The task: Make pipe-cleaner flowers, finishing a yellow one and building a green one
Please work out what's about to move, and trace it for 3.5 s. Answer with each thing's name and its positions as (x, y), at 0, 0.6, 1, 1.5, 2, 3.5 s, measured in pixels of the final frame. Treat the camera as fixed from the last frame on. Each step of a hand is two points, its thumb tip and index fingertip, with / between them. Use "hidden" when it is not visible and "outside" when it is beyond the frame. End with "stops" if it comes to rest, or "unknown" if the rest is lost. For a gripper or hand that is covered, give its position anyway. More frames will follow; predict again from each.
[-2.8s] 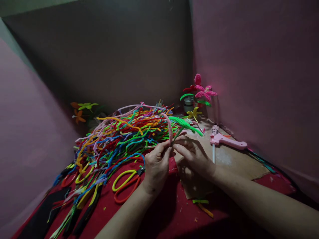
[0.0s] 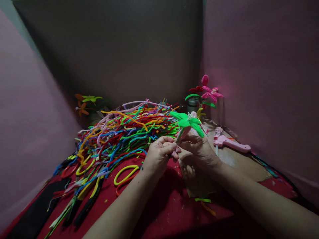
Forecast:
left hand: (178, 143)/(174, 143) (180, 151)/(181, 151) (180, 144)/(177, 145) (179, 146)/(180, 148) (178, 142)/(178, 148) (177, 142)/(177, 148)

